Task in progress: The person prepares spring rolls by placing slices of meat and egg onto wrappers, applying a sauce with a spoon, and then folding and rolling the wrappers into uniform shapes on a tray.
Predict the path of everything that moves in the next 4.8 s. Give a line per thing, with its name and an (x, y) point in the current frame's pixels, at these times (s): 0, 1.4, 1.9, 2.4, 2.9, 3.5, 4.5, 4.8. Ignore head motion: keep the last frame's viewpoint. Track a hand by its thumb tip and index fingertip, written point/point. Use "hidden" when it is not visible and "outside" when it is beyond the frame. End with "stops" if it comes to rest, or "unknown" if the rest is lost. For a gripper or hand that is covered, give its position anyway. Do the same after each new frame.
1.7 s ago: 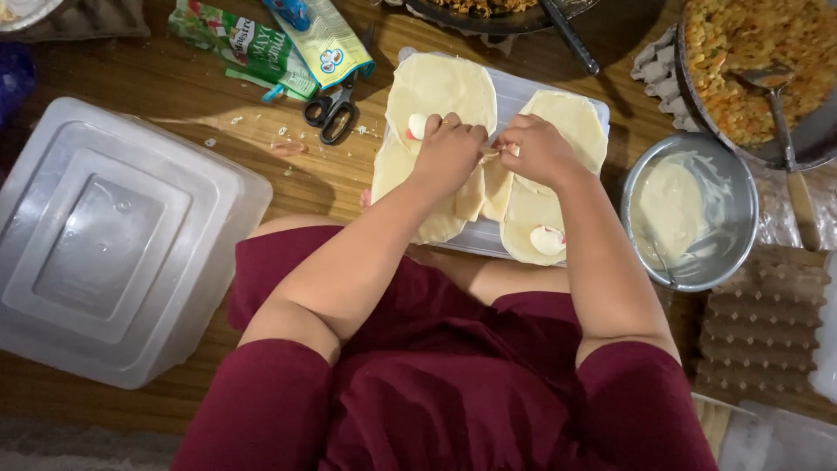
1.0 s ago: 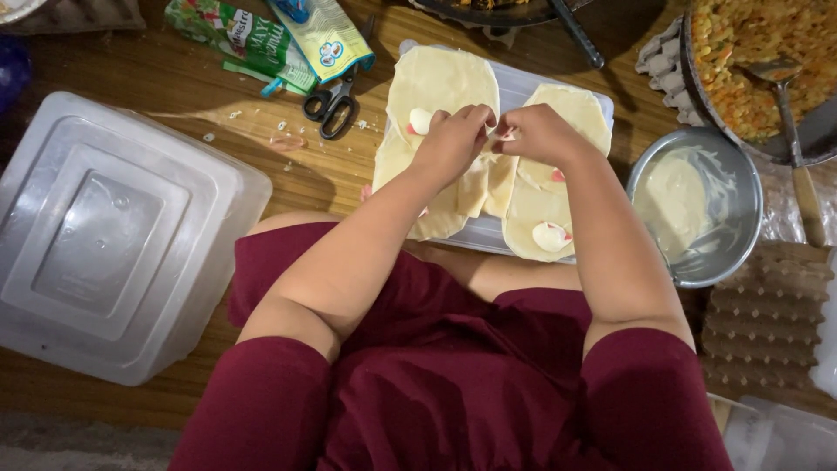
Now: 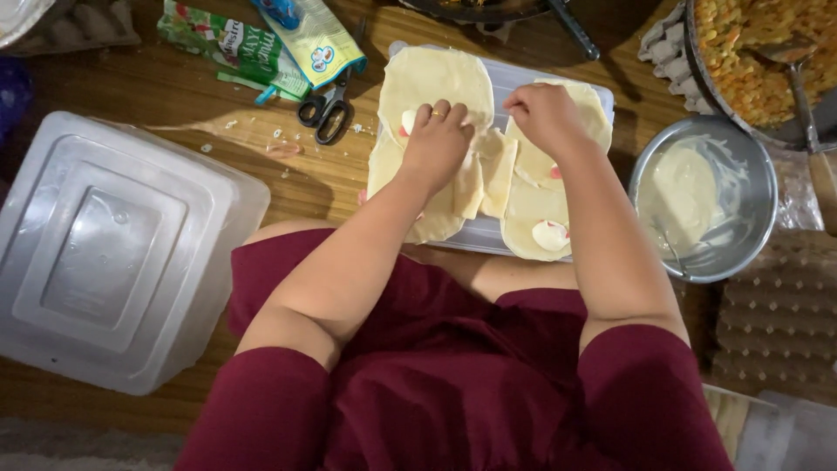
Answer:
filled spring roll wrapper: (484, 173) (489, 179) (491, 172) (496, 152) (497, 145) (503, 120) (476, 130) (479, 138)
left hand: (454, 142)/(461, 137) (467, 211)/(465, 206) (477, 180)/(472, 170) (480, 150)/(479, 150) (476, 149)/(473, 140) (475, 129)/(474, 118) (422, 88)/(499, 93) (424, 99)/(503, 108)
right hand: (523, 105)/(506, 112) (494, 218)/(499, 209) (507, 195)/(510, 187) (515, 156)/(508, 153) (514, 162)/(515, 139) (517, 137)/(518, 113) (441, 207)/(493, 118) (452, 216)/(510, 123)

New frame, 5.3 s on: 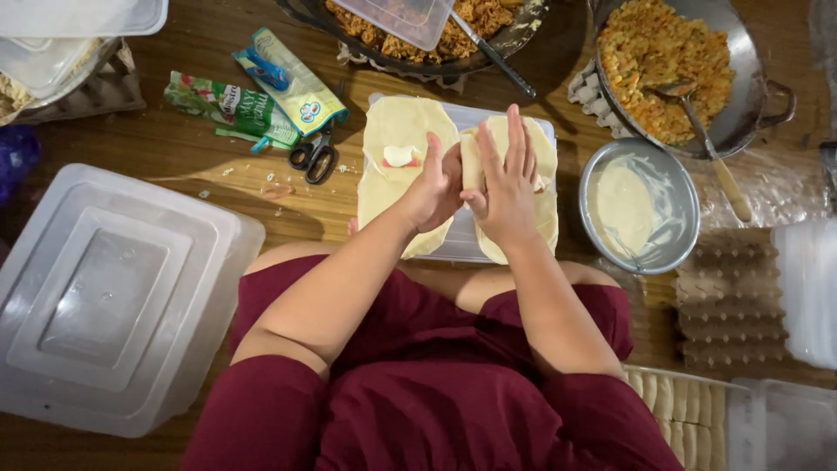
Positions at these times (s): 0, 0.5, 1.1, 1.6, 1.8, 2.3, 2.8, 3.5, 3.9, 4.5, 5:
filled spring roll wrapper: (471, 160) (507, 214) (741, 398) (697, 402) (680, 396) hidden hidden hidden hidden hidden hidden
left hand: (424, 134)/(491, 140) (470, 158)/(538, 196) (481, 169)/(493, 162) (407, 147)/(418, 140) (335, 130)/(343, 119) (373, 163)/(371, 154) (367, 153)/(363, 154) (363, 131)/(362, 133) (356, 136)/(354, 135) (388, 161)/(388, 142) (384, 153)/(386, 137)
right hand: (458, 201)/(482, 124) (513, 236)/(513, 219) (727, 395)/(738, 390) (694, 403)/(696, 405) (688, 408)/(685, 416) (519, 197)/(517, 188) (405, 168)/(405, 164) (388, 144)/(382, 132) (393, 146)/(379, 135) (438, 155)/(439, 150) (399, 146)/(401, 131)

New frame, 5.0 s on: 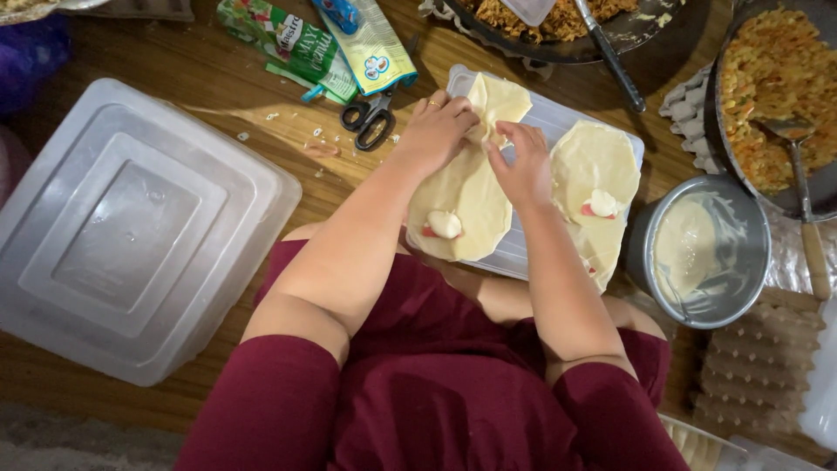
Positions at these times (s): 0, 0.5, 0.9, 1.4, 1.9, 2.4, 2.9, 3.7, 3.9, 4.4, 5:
filled spring roll wrapper: (494, 113) (493, 112) (492, 106) (495, 106) (490, 117) (493, 118) (495, 117) (502, 99) (516, 106) (512, 102) (516, 133)
left hand: (464, 144)/(471, 126) (473, 130)/(470, 103) (484, 100)/(477, 78) (488, 110)/(474, 107) (465, 109)/(474, 105) (481, 117)/(482, 102) (478, 115)/(482, 98) (485, 105)/(489, 82) (513, 133)/(520, 103) (476, 51)/(547, 74) (487, 74)/(570, 117)
right hand: (489, 143)/(497, 128) (484, 153)/(496, 128) (506, 122)/(508, 110) (515, 127)/(510, 114) (516, 133)/(509, 122) (505, 138)/(507, 110) (519, 132)/(518, 116) (515, 113)/(521, 85) (525, 113)/(541, 78) (475, 179)/(517, 91) (519, 190)/(531, 147)

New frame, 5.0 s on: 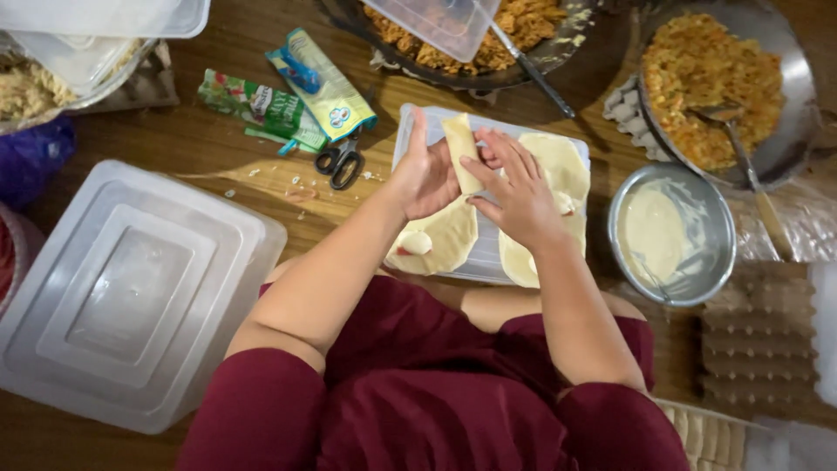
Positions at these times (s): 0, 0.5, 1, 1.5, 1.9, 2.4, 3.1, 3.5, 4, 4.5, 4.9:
filled spring roll wrapper: (462, 154) (609, 269) outside (715, 438) hidden hidden hidden hidden hidden hidden hidden
filled spring roll wrapper: (432, 235) (432, 235) (432, 235) (432, 235) (432, 235) (432, 235) (421, 203) (420, 196) (430, 206) (435, 207) (426, 200)
left hand: (413, 110)/(489, 133) (526, 328)/(531, 306) (306, 174)/(312, 180) (315, 176)/(321, 184) (335, 172)/(335, 180) (387, 227)/(381, 226) (369, 225)/(372, 230) (372, 224)/(374, 229) (394, 224)/(398, 224) (409, 242)/(408, 235) (405, 247)/(408, 229)
right hand: (465, 200)/(462, 162) (650, 261)/(612, 235) outside (713, 437)/(720, 437) (701, 435)/(712, 437) (539, 281)/(550, 267) (426, 229)/(429, 225) (398, 236)/(393, 230) (444, 237)/(440, 222) (457, 246)/(460, 242) (426, 239)/(422, 234)

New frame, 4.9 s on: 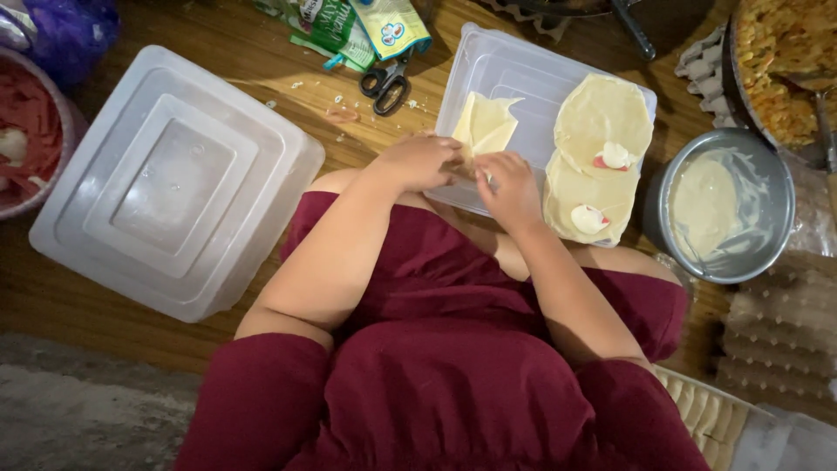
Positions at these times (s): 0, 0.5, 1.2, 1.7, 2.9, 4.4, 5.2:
filled spring roll wrapper: (483, 135) (481, 139) (489, 142) (480, 141) (488, 134) (498, 123) (511, 94)
left hand: (456, 179)/(460, 163) (456, 182)/(461, 164) (470, 163)/(470, 139) (458, 166)/(454, 156) (471, 138)/(466, 127) (483, 120)/(486, 108) (489, 82)/(492, 74)
right hand: (479, 173)/(476, 168) (480, 136)/(486, 138) (508, 145)/(502, 137) (474, 130)/(484, 133) (492, 151)/(498, 147) (519, 138)/(523, 122) (523, 118)/(534, 84)

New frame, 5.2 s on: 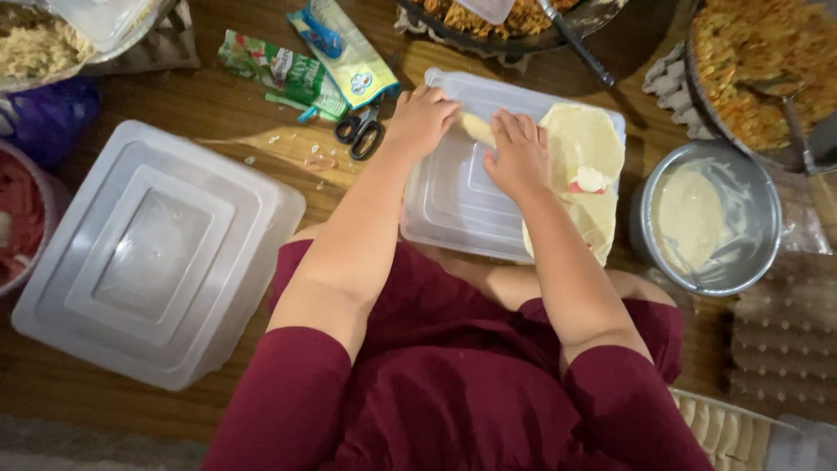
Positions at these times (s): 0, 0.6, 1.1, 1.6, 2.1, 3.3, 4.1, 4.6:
filled spring roll wrapper: (477, 128) (473, 144) (460, 117) (466, 129) (462, 164) (651, 285) outside (719, 469)
left hand: (454, 120)/(456, 112) (475, 136)/(498, 124) (409, 75)/(470, 91) (405, 88)/(483, 95) (429, 112)/(487, 154) (523, 246)/(529, 252) (366, 145)/(372, 156) (381, 155)/(395, 174)
right hand: (489, 153)/(496, 119) (500, 110)/(488, 95) (437, 189)/(460, 116) (445, 183)/(473, 106) (452, 209)/(468, 129) (680, 283)/(669, 268) outside (717, 468)/(730, 468)

